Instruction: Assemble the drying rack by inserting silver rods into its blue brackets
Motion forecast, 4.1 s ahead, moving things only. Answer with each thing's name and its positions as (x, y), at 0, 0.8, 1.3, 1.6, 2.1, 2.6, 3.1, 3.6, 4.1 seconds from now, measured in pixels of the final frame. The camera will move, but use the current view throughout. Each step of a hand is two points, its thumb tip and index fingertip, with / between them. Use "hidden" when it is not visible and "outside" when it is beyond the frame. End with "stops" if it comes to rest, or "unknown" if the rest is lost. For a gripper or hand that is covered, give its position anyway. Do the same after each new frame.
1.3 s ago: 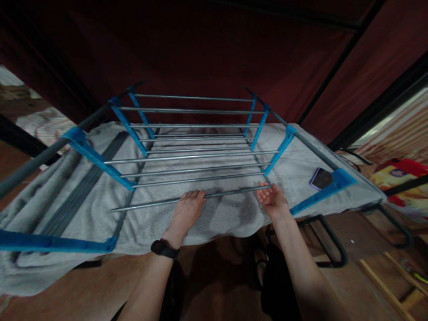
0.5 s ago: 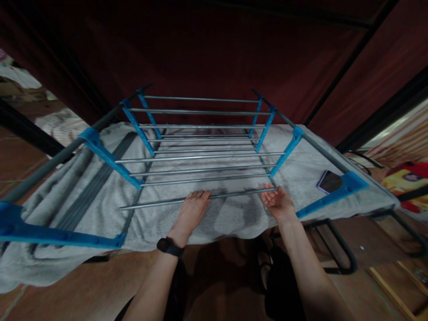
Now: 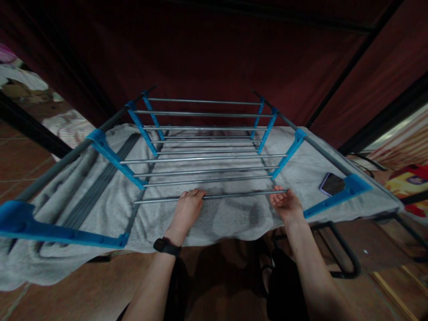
silver metal rod: (214, 196) (215, 193) (223, 189) (223, 189) (220, 191) (218, 191) (215, 189) (215, 190) (220, 189)
left hand: (200, 199)/(206, 197) (192, 198)/(199, 195) (164, 192)/(165, 187) (154, 190)/(147, 183) (155, 192)/(149, 189) (162, 193)/(157, 189) (165, 190)/(160, 189) (166, 189)/(161, 192) (171, 189)/(168, 189)
right hand: (287, 192)/(282, 188) (272, 189)/(273, 187) (281, 188)/(281, 186) (282, 189)/(282, 186) (278, 190)/(278, 186) (274, 189)/(274, 185) (269, 188)/(269, 184) stops

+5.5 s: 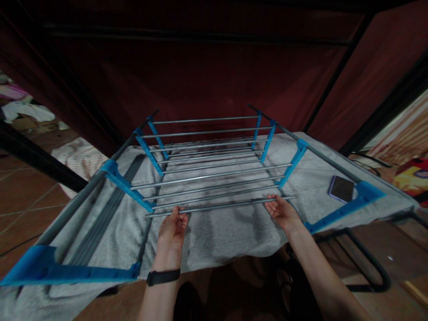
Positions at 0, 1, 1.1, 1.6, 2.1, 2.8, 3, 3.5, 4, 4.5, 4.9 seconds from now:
left hand: (179, 211)/(178, 210) (188, 210)/(187, 209) (182, 211)/(183, 209) (161, 217)/(165, 213) (153, 222)/(158, 215) (154, 222)/(157, 216) (157, 222)/(157, 216) (169, 217)/(168, 213) (194, 211)/(193, 207) (188, 211)/(186, 208) (163, 213)/(170, 207)
right hand: (274, 198)/(275, 197) (275, 198)/(276, 196) (276, 197)/(276, 196) (277, 197)/(278, 196) (278, 197)/(278, 195) (278, 197)/(278, 196) (278, 197)/(278, 196) (275, 197)/(276, 196) (273, 197)/(274, 195) (287, 197)/(284, 194) (293, 197)/(285, 192)

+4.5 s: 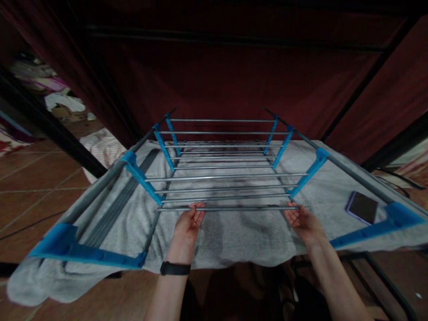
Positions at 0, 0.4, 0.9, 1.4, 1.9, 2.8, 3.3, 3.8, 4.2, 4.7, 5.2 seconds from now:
silver metal rod: (229, 209) (233, 207) (232, 210) (231, 210) (229, 210) (243, 212) (241, 210) (229, 208) stops
left hand: (196, 209)/(194, 205) (172, 207)/(179, 203) (157, 214)/(163, 209) (154, 211)/(162, 209) (152, 216)/(158, 210) (171, 220)/(167, 218) (167, 218)/(162, 215) (158, 210)/(152, 208) (150, 216)/(150, 211) (160, 211)/(152, 207) (165, 209)/(159, 204)
right hand: (298, 208)/(296, 204) (306, 208)/(297, 202) (310, 211)/(300, 202) (304, 209)/(298, 203) (304, 206)/(298, 201) (312, 202)/(310, 198) (310, 201)/(309, 198) (298, 202)/(297, 197) (299, 206)/(297, 201) (302, 208)/(301, 204) (306, 209)/(302, 205)

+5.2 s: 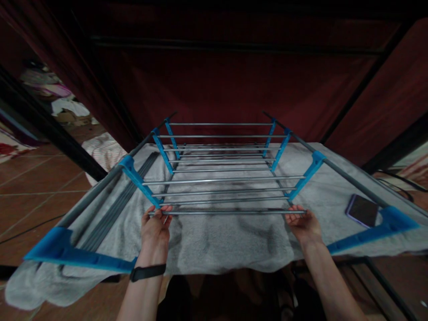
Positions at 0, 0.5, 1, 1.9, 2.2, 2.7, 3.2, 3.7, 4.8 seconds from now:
left hand: (162, 212)/(157, 208) (164, 212)/(163, 209) (171, 212)/(167, 207) (162, 211)/(163, 208) (156, 214)/(159, 206) (166, 214)/(160, 207) (170, 212)/(162, 208) (168, 212)/(162, 208) (173, 211)/(172, 207)

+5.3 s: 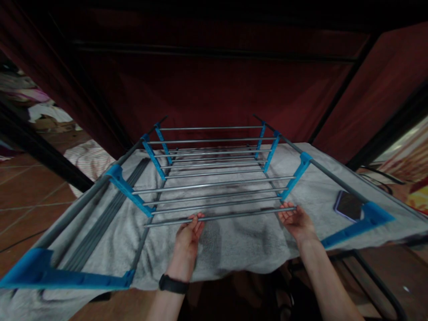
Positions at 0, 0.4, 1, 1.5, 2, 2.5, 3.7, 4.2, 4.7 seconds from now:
silver metal rod: (224, 217) (222, 220) (225, 218) (226, 216) (219, 216) (218, 217) (210, 222) stops
left hand: (197, 220)/(195, 218) (210, 224)/(208, 221) (197, 222)/(196, 220) (176, 220)/(174, 217) (194, 220)/(190, 218) (205, 222)/(202, 218) (215, 224)/(211, 220) (210, 223)/(208, 219) (204, 220)/(204, 217)
right hand: (295, 209)/(291, 205) (293, 208)/(288, 205) (297, 209)/(291, 205) (299, 209)/(294, 205) (277, 205)/(284, 204) (263, 207)/(269, 209) (252, 214)/(254, 214) (261, 207)/(259, 210) (268, 205)/(264, 208)

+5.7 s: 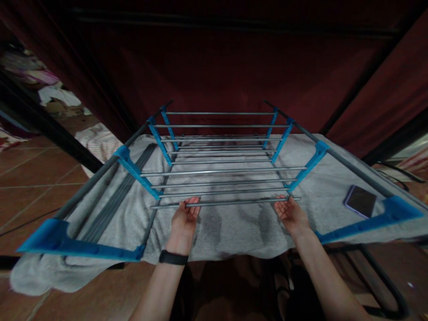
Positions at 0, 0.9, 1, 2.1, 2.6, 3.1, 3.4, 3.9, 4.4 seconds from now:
silver metal rod: (224, 203) (235, 203) (237, 203) (246, 201) (239, 202) (232, 205) (235, 206) (227, 208) (226, 202)
left hand: (184, 203)/(188, 201) (199, 203)/(200, 202) (195, 203)/(198, 201) (173, 205)/(181, 200) (196, 204)/(197, 202) (212, 208)/(208, 204) (217, 209)/(214, 206) (226, 210)/(223, 207) (215, 204)/(213, 202)
right hand: (288, 198)/(285, 198) (272, 202)/(272, 200) (274, 202)/(273, 200) (280, 200)/(279, 198) (276, 200)/(275, 199) (265, 201)/(268, 201) (256, 204)/(259, 206) (244, 205)/(247, 206) (258, 201)/(261, 203)

